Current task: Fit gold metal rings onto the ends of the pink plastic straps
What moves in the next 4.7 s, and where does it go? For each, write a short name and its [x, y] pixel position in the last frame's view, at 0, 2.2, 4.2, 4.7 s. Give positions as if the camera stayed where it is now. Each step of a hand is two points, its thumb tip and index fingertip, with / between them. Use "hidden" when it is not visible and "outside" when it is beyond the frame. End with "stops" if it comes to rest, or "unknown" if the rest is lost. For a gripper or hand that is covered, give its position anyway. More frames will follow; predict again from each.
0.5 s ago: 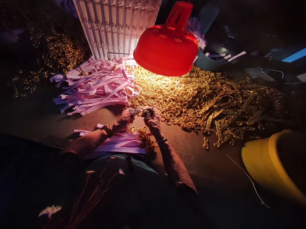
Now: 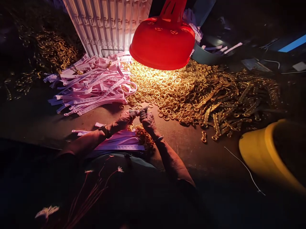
left hand: [141, 111]/[135, 115] [141, 135]/[141, 134] unknown

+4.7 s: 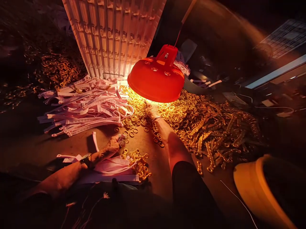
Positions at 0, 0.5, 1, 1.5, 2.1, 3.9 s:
pink plastic strap: hidden [92, 147] [94, 148] [93, 146] [92, 151] [92, 170]
gold metal ring: hidden [141, 130] [132, 137] [134, 138] [140, 147] [131, 178]

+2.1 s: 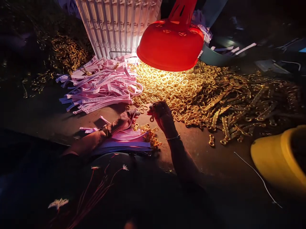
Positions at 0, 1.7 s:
pink plastic strap: [108, 123] [111, 135]
gold metal ring: [152, 118] [144, 142]
left hand: [138, 108]/[138, 113] [143, 144]/[140, 145]
right hand: [156, 104]/[155, 106] [139, 143]/[143, 142]

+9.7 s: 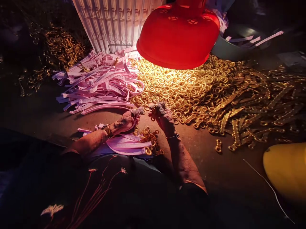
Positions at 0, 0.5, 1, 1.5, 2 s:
pink plastic strap: [122, 125] [124, 126] [125, 127] [121, 152] [122, 151]
gold metal ring: [151, 113] [147, 115] [150, 117] [147, 147] [143, 146]
left hand: [141, 110]/[140, 112] [146, 114]/[144, 117] [151, 117]/[146, 121] [148, 146]/[141, 149] [148, 150]/[139, 153]
right hand: [156, 105]/[155, 108] [146, 112]/[147, 116] [149, 113]/[152, 120] [141, 148]/[147, 146] [139, 150]/[143, 150]

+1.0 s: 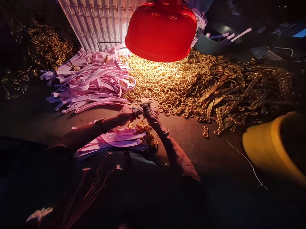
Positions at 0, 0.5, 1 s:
pink plastic strap: [120, 121] [117, 145] [118, 143]
gold metal ring: [142, 110] [142, 137] [138, 137]
left hand: [144, 110]/[139, 114] [142, 135]/[136, 139] [142, 139]/[134, 143]
right hand: [142, 106]/[145, 112] [136, 139]/[142, 137] [134, 141]/[139, 141]

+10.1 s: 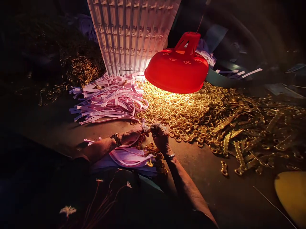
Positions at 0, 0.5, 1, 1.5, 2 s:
pink plastic strap: [131, 141] [132, 139] [133, 143] [127, 144] [127, 162]
gold metal ring: hidden [154, 128] [152, 129] [152, 129] [153, 157]
left hand: [151, 131]/[148, 132] [152, 125]/[146, 127] [154, 129]/[147, 131] [155, 129]/[149, 132] [156, 158]/[149, 160]

